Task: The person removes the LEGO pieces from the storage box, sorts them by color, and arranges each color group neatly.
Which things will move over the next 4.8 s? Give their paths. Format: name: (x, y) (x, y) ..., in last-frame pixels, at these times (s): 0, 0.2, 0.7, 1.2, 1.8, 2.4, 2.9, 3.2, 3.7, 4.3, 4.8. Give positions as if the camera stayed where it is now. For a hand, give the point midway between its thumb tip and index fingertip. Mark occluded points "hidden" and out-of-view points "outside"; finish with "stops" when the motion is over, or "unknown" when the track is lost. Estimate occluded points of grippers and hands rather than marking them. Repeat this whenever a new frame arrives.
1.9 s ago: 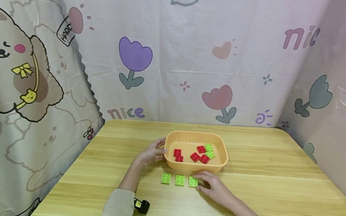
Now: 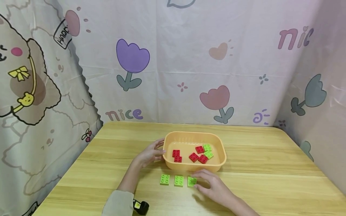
green LEGO brick: (209, 155) (209, 155) (209, 155) (209, 155) hidden hidden (198, 153) stops
red LEGO brick: (200, 149) (200, 149) (200, 149) (200, 149) (200, 149) (199, 149) (191, 147) stops
right hand: (189, 184) (188, 184) (189, 175) (194, 153) (192, 150) (192, 153) (189, 150) (195, 150) (194, 153) (193, 155) (193, 155)

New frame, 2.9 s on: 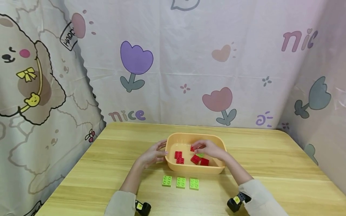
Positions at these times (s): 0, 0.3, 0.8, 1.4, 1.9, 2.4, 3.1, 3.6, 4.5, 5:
right hand: (191, 151) (197, 152) (196, 154) (195, 157) (195, 157) (195, 156) (195, 156) (194, 153) (197, 154) (202, 162)

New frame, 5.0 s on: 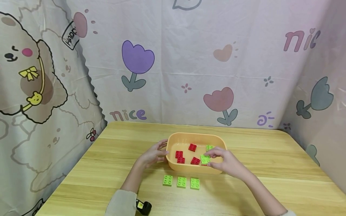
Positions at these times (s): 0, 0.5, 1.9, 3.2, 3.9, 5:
green LEGO brick: (205, 159) (210, 171) (209, 182) (209, 184) stops
right hand: (203, 162) (208, 174) (208, 186) (205, 188) (205, 187) (205, 171)

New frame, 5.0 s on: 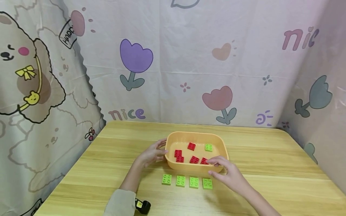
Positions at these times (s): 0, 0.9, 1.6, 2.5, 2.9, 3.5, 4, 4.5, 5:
green LEGO brick: (209, 147) (209, 147) hidden (202, 150) (201, 150) (199, 151) (198, 151) (196, 148) (195, 147)
right hand: (204, 170) (195, 143) (196, 148) (198, 149) (199, 152) (197, 154) (196, 153) (194, 150) (193, 149)

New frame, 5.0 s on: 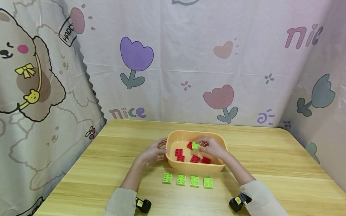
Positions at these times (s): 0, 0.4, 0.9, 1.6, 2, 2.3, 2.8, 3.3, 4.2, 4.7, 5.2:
green LEGO brick: (196, 146) (196, 144) (198, 144) (211, 157) (216, 164) (219, 169) (224, 174) (224, 179) (223, 182) stops
right hand: (194, 148) (193, 147) (196, 147) (209, 159) (215, 167) (218, 173) (223, 178) (223, 182) (220, 186) stops

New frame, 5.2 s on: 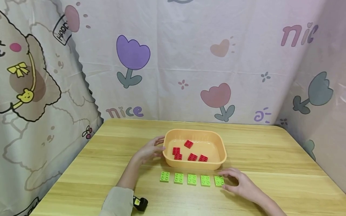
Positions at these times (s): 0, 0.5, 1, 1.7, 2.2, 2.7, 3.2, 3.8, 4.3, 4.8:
red LEGO brick: (192, 157) (192, 157) (192, 157) (192, 157) (192, 157) (192, 153) (191, 151) (189, 151) (184, 157) (176, 167)
right hand: (218, 182) (214, 172) (202, 155) (191, 156) (190, 158) (190, 155) (190, 152) (187, 153) (181, 159) (173, 169)

